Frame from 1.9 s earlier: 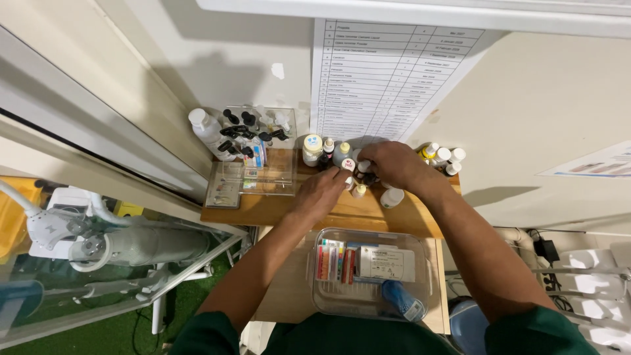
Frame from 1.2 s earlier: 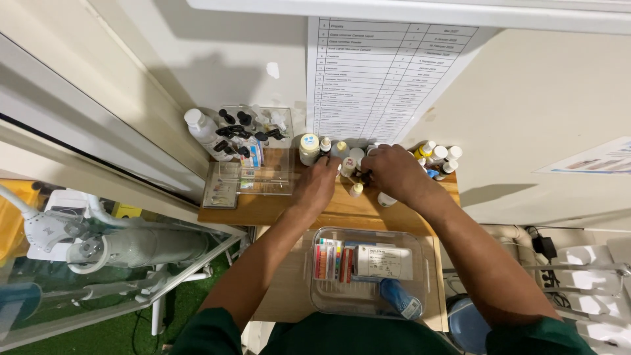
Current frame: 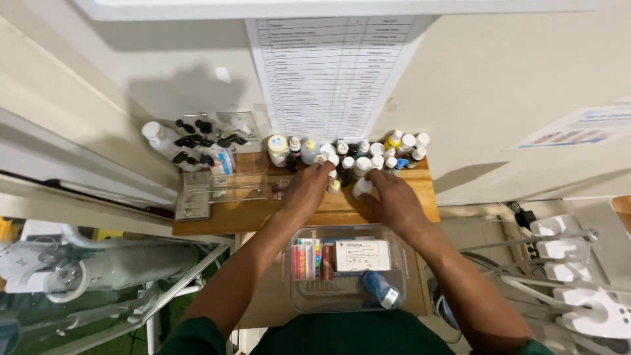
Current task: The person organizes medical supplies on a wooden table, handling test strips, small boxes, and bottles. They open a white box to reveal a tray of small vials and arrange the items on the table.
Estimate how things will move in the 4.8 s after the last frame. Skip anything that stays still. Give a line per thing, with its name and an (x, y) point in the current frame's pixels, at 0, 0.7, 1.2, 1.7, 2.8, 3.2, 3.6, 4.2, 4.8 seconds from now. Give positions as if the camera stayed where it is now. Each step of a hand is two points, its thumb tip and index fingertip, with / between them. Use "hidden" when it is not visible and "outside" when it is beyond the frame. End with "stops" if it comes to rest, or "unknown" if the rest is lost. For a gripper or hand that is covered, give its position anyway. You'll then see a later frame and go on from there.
white wide-cap bottle: (362, 187) (414, 176) (415, 172) (412, 170) (411, 173) stops
small yellow-capped bottle: (334, 185) (334, 185) (334, 185) (334, 185) (348, 187) (358, 186) (375, 176) stops
left hand: (327, 179)/(331, 170) (334, 185)/(329, 176) (327, 193)/(323, 176) (333, 198)/(327, 187) (345, 201)/(333, 193) (359, 199)/(352, 195) (374, 186)/(365, 190) (351, 202)/(342, 203) (343, 181)/(337, 171)
right hand: (360, 197)/(367, 180) (416, 190)/(432, 170) (412, 184)/(421, 153) (423, 180)/(429, 143) (404, 184)/(417, 155) (404, 183)/(419, 170) (406, 182)/(419, 168) (407, 172)/(414, 163) (394, 192)/(396, 189)

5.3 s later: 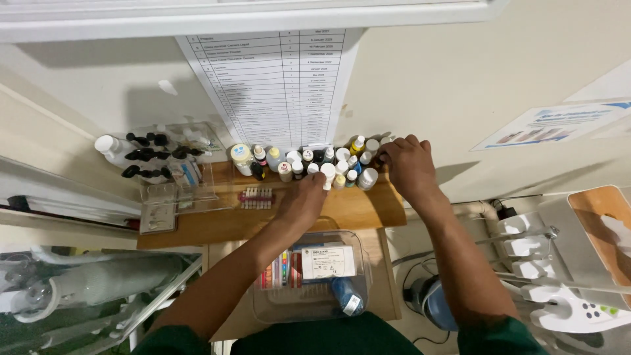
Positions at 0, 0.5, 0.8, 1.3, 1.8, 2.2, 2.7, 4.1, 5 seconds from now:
blue applicator tube: (347, 296) (347, 296) (347, 296) (347, 296) (347, 296) (347, 296) (345, 298) (303, 185) (303, 208)
left hand: (325, 191)/(320, 186) (324, 188)/(320, 183) (319, 186)/(313, 182) (317, 190)/(312, 185) (323, 191)/(321, 185) (313, 205)/(304, 199) (281, 230)/(268, 229) (300, 244)/(306, 200) (316, 272)/(288, 209)
right hand: (386, 156)/(383, 153) (384, 157)/(381, 150) (381, 161)/(381, 149) (379, 182)/(386, 177) (371, 188)/(376, 183) (363, 218)/(371, 214) (352, 326)/(332, 299) (303, 184)/(289, 147) (300, 237)/(296, 172)

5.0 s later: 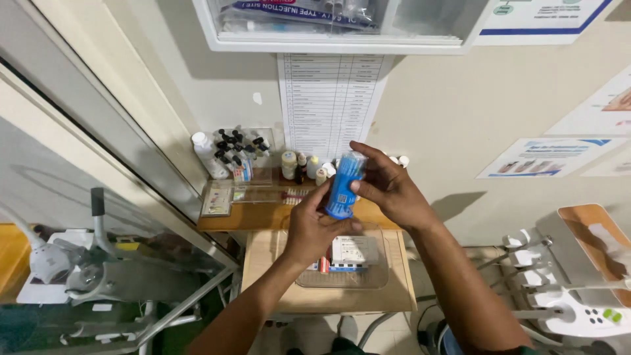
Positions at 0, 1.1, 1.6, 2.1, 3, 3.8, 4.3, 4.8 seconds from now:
blue applicator tube: (345, 185) (360, 189) (365, 186) (360, 192) (356, 189) (357, 214) (353, 233) (356, 231)
left hand: (356, 220)/(340, 174) (364, 229)/(337, 183) (356, 221)/(344, 183) (324, 198)/(350, 199) (338, 198)/(323, 168) (383, 238)/(370, 195) (369, 269)/(371, 241) (373, 246)/(370, 227)
right hand: (352, 183)/(352, 142) (380, 182)/(377, 155) (390, 188)/(386, 162) (362, 179)/(368, 169) (362, 210)/(368, 182) (357, 233)/(355, 202) (362, 258)/(349, 225) (354, 254)/(340, 233)

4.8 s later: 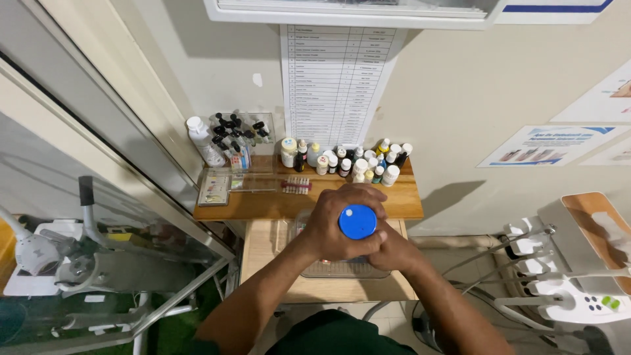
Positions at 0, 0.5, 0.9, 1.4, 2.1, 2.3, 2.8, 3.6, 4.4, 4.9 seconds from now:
blue applicator tube: (358, 222) (369, 228) (371, 232) (371, 203) (357, 184) (357, 189) (363, 191) (374, 181) (372, 200) (363, 194)
left hand: (382, 240)/(379, 220) (394, 238)/(390, 218) (397, 256)/(391, 234) (381, 222)/(372, 182) (327, 182)/(343, 178) (332, 182)/(348, 183) (338, 186)/(355, 186) (350, 184)/(345, 165) (382, 219)/(372, 177) (388, 220)/(372, 179)
right hand: (356, 246)/(341, 224) (352, 237)/(352, 218) (357, 240)/(353, 210) (356, 232)/(361, 202) (358, 206)/(375, 172) (349, 210)/(365, 175) (353, 206)/(371, 169) (384, 197)/(389, 182) (361, 223)/(366, 190) (358, 222)/(368, 205)

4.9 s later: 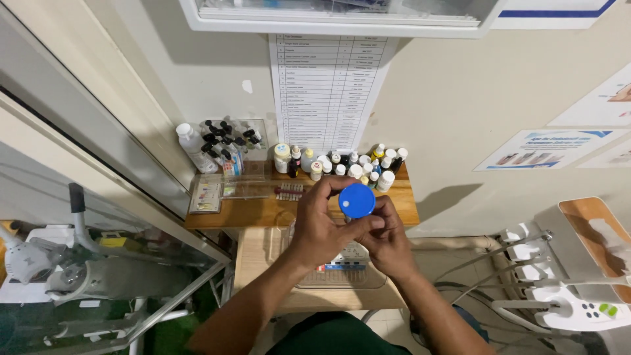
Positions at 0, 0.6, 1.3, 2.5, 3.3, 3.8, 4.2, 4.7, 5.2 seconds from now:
blue applicator tube: (357, 202) (356, 204) (357, 189) (311, 179) (311, 183) stops
left hand: (382, 230)/(365, 188) (360, 218)/(353, 174) (339, 212)/(346, 189) (255, 217)/(255, 207) (280, 207)/(290, 195) (271, 214)/(275, 203) (289, 247)/(287, 239) (287, 246)/(286, 239) (295, 242)/(297, 224)
right hand: (352, 230)/(362, 213) (357, 228)/(368, 206) (360, 195)/(372, 157) (318, 177)/(320, 157) (318, 186)/(317, 165) (363, 166)/(364, 169) (375, 236)/(373, 231) (377, 236)/(375, 230) (365, 276)/(363, 240)

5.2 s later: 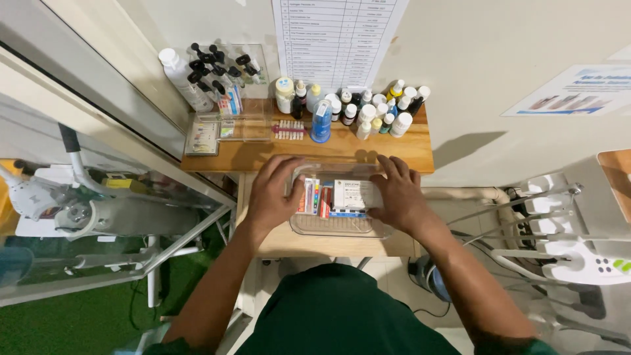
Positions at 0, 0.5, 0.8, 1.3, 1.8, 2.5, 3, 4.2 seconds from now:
white cardboard box sleeve: (355, 194) (360, 180) (362, 167) (342, 156) (349, 155) (307, 135) (358, 192) (349, 210)
metal bur holder case: hidden hidden hidden (359, 170) (384, 174) (410, 165) (417, 163) (371, 185)
silver case lid: hidden hidden hidden (360, 157) (390, 166) (417, 152) (424, 150) (374, 175)
left hand: (299, 178)/(300, 159) (336, 183)/(334, 150) (347, 187)/(339, 141) (312, 154)/(329, 146) (310, 153)/(326, 147) (266, 144)/(283, 133) (360, 185)/(341, 180) (368, 201)/(359, 158)
right hand: (371, 216)/(372, 180) (374, 207)/(372, 168) (374, 192)/(376, 153) (351, 191)/(380, 152) (368, 190)/(393, 145) (421, 185)/(439, 147) (442, 171)/(437, 141) (379, 204)/(376, 157)

